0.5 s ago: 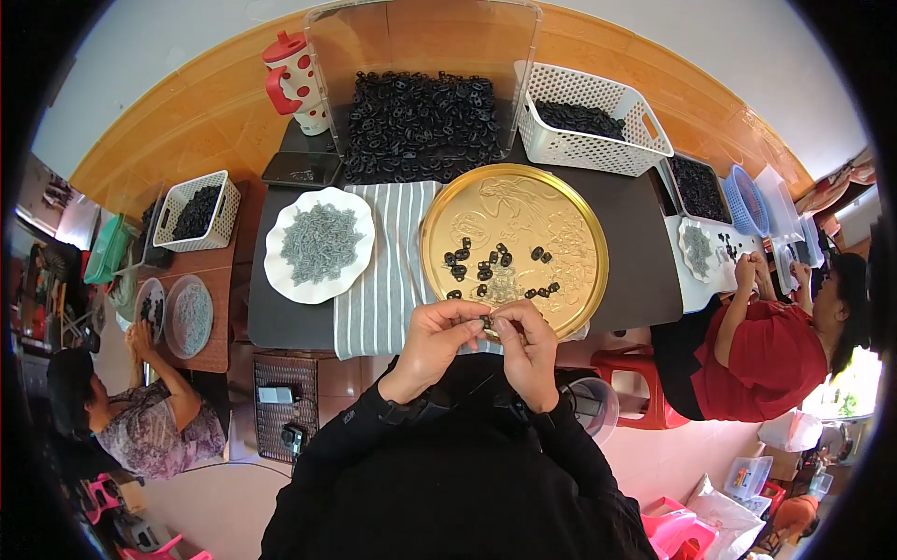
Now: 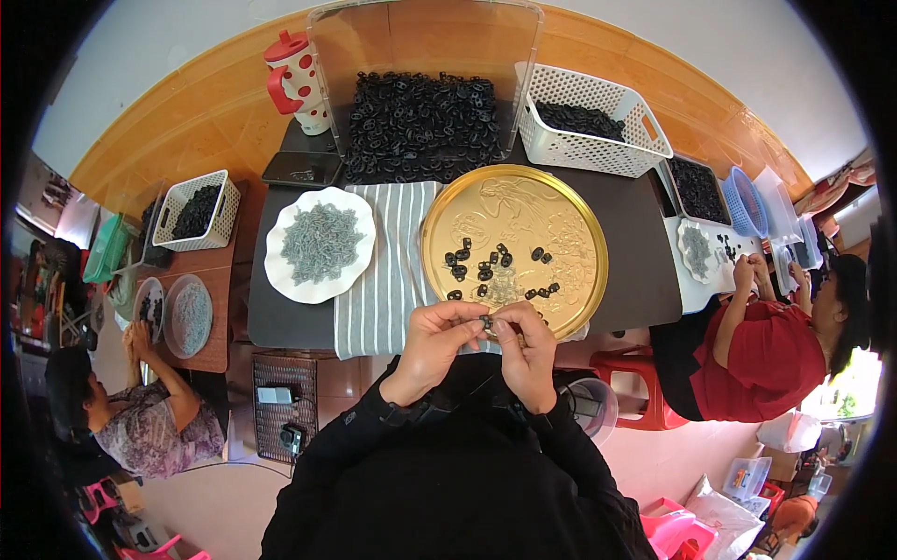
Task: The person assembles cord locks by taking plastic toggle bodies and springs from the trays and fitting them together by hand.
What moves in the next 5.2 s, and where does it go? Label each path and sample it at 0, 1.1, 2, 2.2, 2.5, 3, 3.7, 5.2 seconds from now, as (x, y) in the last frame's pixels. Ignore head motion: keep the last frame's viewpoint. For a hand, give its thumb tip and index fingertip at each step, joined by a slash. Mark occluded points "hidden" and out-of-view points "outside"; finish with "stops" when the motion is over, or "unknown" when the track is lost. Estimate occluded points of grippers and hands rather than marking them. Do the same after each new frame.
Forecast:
black plastic toggle body: (486, 323) (485, 345) (438, 316) (439, 317) (453, 321) (461, 328) (452, 327) (462, 337)
black plastic toggle cap: (454, 295) (454, 295) (453, 294) (461, 296) (463, 302) (469, 312) (474, 318) (465, 332)
left hand: (479, 324)/(487, 309) (481, 336)/(492, 319) (432, 317)/(438, 303) (433, 321)/(440, 304) (450, 329)/(455, 302) (459, 335)/(467, 306) (449, 335)/(455, 309) (458, 347)/(465, 320)
right hand: (500, 322)/(500, 323) (496, 343)/(491, 335) (473, 305)/(469, 296) (475, 305)/(470, 300) (476, 308)/(467, 298) (481, 318)/(472, 308) (487, 318)/(477, 307) (475, 328)/(472, 321)

